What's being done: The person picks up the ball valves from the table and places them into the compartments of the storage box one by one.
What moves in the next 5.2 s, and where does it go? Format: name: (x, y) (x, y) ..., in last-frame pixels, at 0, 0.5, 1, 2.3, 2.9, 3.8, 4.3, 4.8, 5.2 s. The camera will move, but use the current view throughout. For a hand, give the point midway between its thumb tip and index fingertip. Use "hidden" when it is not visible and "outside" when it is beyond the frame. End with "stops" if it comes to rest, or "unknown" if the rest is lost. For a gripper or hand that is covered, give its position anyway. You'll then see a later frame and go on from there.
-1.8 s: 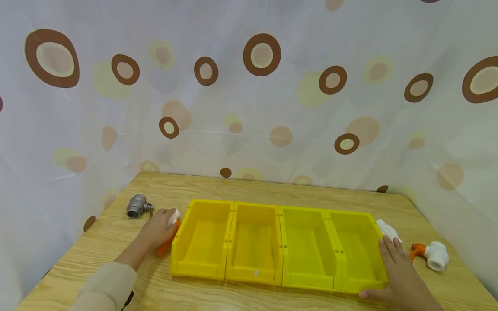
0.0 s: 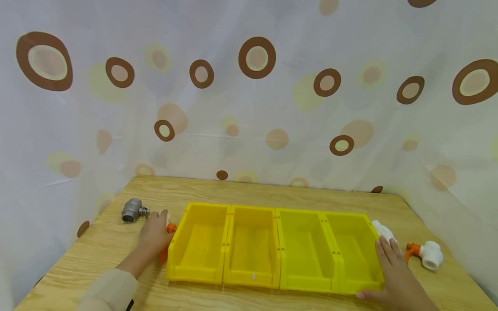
white plastic ball valve with orange handle: (169, 226) (163, 221) (160, 214) (187, 211) (199, 211) (209, 224) (210, 228) (212, 233) (213, 235)
left hand: (180, 219) (175, 215) (173, 208) (198, 204) (210, 205) (218, 219) (219, 226) (221, 230) (221, 232)

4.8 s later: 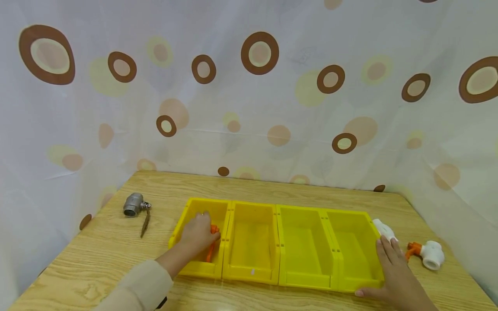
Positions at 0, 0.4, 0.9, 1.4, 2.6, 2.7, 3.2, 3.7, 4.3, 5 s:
left hand: (221, 226) (221, 228) (221, 227) (221, 225) (204, 200) (199, 199) (176, 201) (164, 211) (157, 211) (155, 211)

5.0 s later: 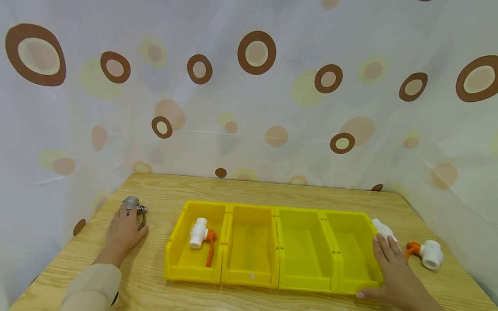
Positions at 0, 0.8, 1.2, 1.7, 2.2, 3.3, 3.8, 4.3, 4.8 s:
gray metal ball valve with dark handle: (132, 206) (132, 206) (134, 212) (135, 214) (137, 215) (136, 219) stops

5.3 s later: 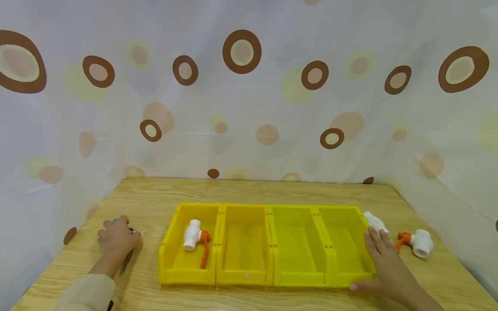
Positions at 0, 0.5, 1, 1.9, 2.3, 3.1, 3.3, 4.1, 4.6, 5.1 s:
gray metal ball valve with dark handle: (126, 227) (124, 226) (124, 221) (132, 217) (137, 214) (152, 206) (160, 206) (176, 209) (188, 211) (202, 212)
left hand: (141, 226) (139, 224) (140, 218) (147, 213) (152, 210) (168, 202) (175, 202) (190, 205) (203, 208) (216, 208)

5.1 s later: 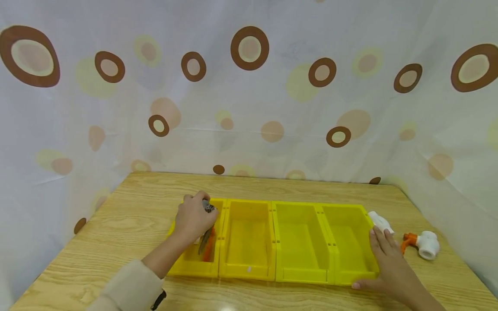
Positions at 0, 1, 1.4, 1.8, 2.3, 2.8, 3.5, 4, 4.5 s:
gray metal ball valve with dark handle: (206, 206) (239, 208) (246, 211) (251, 213) (253, 216) (255, 220) (256, 223) (256, 224) (258, 228)
left hand: (220, 203) (252, 206) (258, 207) (263, 210) (264, 212) (264, 215) (263, 215) (261, 217) (259, 217)

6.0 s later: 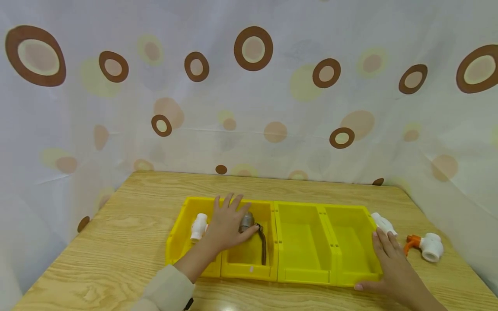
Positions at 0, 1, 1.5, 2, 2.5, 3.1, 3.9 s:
left hand: (260, 213) (246, 215) (232, 214) (217, 217) (208, 221) (202, 223) (200, 224)

